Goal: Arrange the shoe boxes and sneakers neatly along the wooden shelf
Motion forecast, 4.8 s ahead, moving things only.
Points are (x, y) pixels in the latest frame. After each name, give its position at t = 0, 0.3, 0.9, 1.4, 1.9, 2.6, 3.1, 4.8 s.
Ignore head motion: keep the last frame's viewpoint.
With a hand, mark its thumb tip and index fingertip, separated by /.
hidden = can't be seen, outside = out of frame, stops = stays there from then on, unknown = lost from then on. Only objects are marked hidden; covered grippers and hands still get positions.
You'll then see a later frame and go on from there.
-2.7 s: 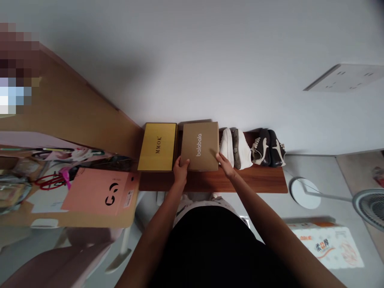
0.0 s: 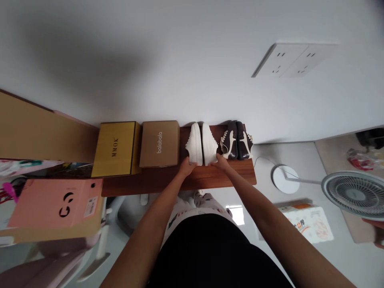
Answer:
left hand: (196, 166)/(193, 162) (197, 163)/(195, 160) (198, 161)/(199, 157) (197, 160)/(198, 158) (197, 159)/(198, 158) (223, 162)/(223, 154) (227, 160)/(225, 156) (233, 155)/(233, 154)
right hand: (209, 164)/(214, 161) (211, 163)/(213, 159) (208, 163)/(208, 159) (206, 161)/(205, 159) (204, 159)/(203, 158) (234, 159)/(235, 153) (240, 160)/(243, 155) (240, 156)/(238, 154)

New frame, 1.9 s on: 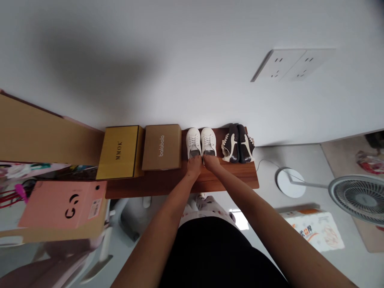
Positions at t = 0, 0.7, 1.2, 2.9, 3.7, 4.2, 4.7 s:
yellow MMOK shoe box: (119, 151) (119, 151) (119, 151) (119, 151) (119, 151) (122, 154) (110, 154)
left hand: (198, 162)/(200, 161) (224, 165)/(224, 157) (229, 163)/(227, 158) (234, 157)/(235, 157) unknown
right hand: (206, 162)/(204, 161) (235, 162)/(236, 156) (242, 162)/(245, 158) (242, 159)/(240, 156) (191, 202)/(192, 200) (164, 164)/(165, 167) unknown

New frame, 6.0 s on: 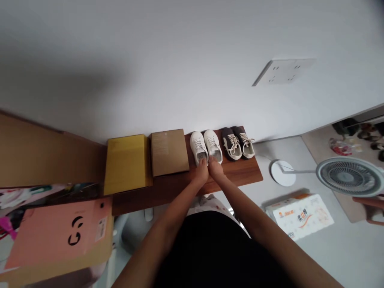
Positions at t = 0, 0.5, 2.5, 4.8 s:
left hand: (207, 167)/(207, 162) (203, 163)/(201, 161) (231, 162)/(228, 159) (114, 173)/(124, 172)
right hand: (210, 164)/(209, 159) (223, 153)/(221, 158) (255, 157)/(254, 158) (140, 170)/(150, 167)

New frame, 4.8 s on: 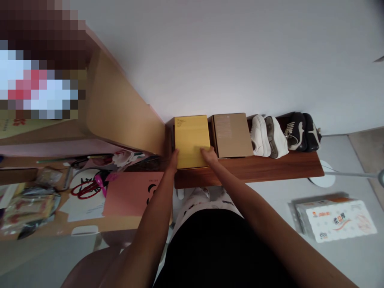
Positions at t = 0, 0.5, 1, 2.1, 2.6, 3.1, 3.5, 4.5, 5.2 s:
right hand: (201, 149)/(206, 148) (200, 153)/(206, 152) (194, 155)/(197, 148) (200, 157)/(200, 149) (208, 154)/(208, 145) (201, 150)/(200, 150) (204, 150)/(202, 148) (210, 149)/(209, 148) (244, 142)/(247, 137)

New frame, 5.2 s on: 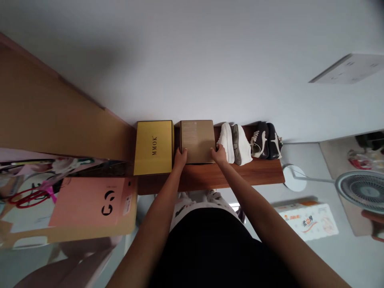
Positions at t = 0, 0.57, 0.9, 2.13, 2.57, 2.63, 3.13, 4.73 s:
left hand: (186, 149)/(181, 147) (188, 150)/(185, 150) (183, 154)/(181, 151) (190, 157)/(182, 150) unknown
right hand: (211, 149)/(216, 144) (208, 148)/(213, 146) (212, 149)/(214, 149) (198, 161)/(198, 150) (208, 159)/(207, 148) (211, 159)/(211, 147) (221, 158)/(219, 148) (210, 154)/(208, 150)

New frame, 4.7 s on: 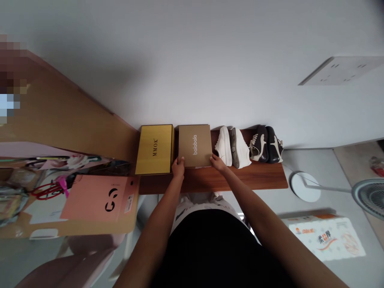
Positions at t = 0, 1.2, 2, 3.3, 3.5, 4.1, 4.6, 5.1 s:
left hand: (183, 158)/(181, 156) (228, 165)/(219, 159) (231, 163)/(226, 156) (229, 159)/(228, 159) (229, 159)/(228, 159) (237, 160)/(234, 156) (257, 163)/(255, 153) (259, 161)/(257, 159)
right hand: (207, 156)/(206, 153) (241, 166)/(243, 158) (242, 164)/(246, 163) (238, 161)/(236, 161) (237, 160)/(235, 161) (243, 164)/(242, 160) (275, 163)/(279, 157) (272, 162)/(274, 158)

